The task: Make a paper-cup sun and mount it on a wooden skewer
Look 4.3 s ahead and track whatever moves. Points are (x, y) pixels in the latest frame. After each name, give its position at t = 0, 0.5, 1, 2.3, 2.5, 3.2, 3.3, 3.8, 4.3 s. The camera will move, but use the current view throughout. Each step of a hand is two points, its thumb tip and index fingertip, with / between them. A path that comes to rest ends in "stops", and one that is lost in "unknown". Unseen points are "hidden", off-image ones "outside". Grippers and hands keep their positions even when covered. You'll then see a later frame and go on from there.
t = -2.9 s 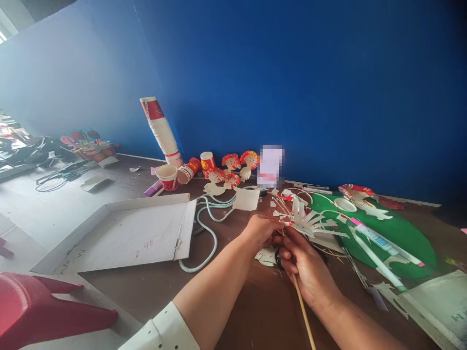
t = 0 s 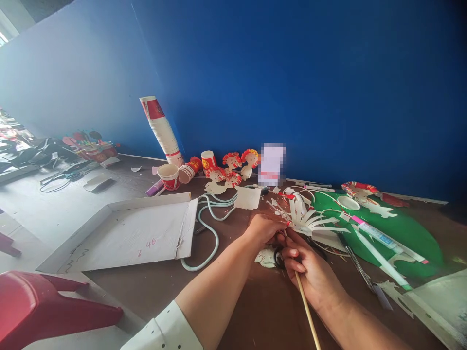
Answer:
white and red paper-cup sun with cut rays: (302, 223) (302, 224) (301, 225) (301, 225) (301, 225) (301, 223) (302, 224) (298, 225) (303, 207)
wooden skewer: (301, 289) (302, 291) (301, 291) (295, 290) (298, 289) (300, 288) (300, 288) (298, 289) (307, 265)
left hand: (289, 224)/(285, 228) (289, 224)/(287, 228) (289, 226)/(290, 228) (288, 224)/(285, 223) (287, 223)/(284, 222) (291, 222)/(286, 228) (291, 220)/(284, 227) (274, 201)/(271, 209) (272, 198)/(269, 204)
right hand: (285, 239)/(288, 228) (284, 240)/(285, 227) (283, 240)/(285, 227) (283, 237)/(283, 229) (284, 237)/(284, 229) (284, 238)/(285, 227) (284, 238)/(285, 227) (281, 240)/(280, 226) (286, 223)/(283, 217)

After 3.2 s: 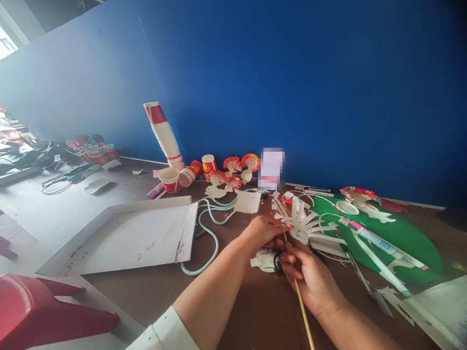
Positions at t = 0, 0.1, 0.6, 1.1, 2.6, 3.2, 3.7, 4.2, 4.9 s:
white and red paper-cup sun with cut rays: (301, 227) (301, 228) (298, 229) (302, 212) (295, 226) (299, 231) (304, 220) (311, 218) (309, 217)
wooden skewer: (299, 293) (299, 293) (297, 294) (307, 270) (290, 283) (284, 267) (288, 249) (290, 233) (301, 253)
left hand: (290, 226)/(286, 232) (290, 224)/(284, 231) (274, 205)/(270, 213) (271, 203)/(269, 208) (265, 195)/(268, 207) (271, 203)/(272, 206) (275, 211)/(272, 213) (280, 211)/(273, 216) (276, 213)/(277, 215)
right hand: (283, 242)/(284, 232) (284, 242)/(284, 231) (280, 245)/(280, 230) (286, 228)/(283, 221) (273, 246)/(269, 236) (273, 245)/(269, 236) (281, 229)/(282, 218) (283, 223)/(281, 216) (284, 223)/(282, 216)

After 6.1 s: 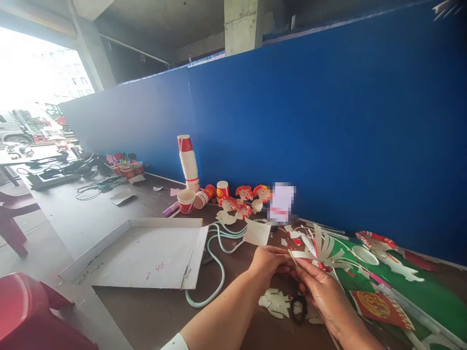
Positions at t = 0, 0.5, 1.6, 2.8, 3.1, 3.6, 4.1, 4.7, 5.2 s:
white and red paper-cup sun with cut rays: (321, 257) (322, 255) (325, 254) (321, 256) (317, 254) (314, 251) (311, 250) stops
wooden skewer: (315, 304) (317, 305) (327, 320) (325, 318) (326, 319) (326, 320) stops

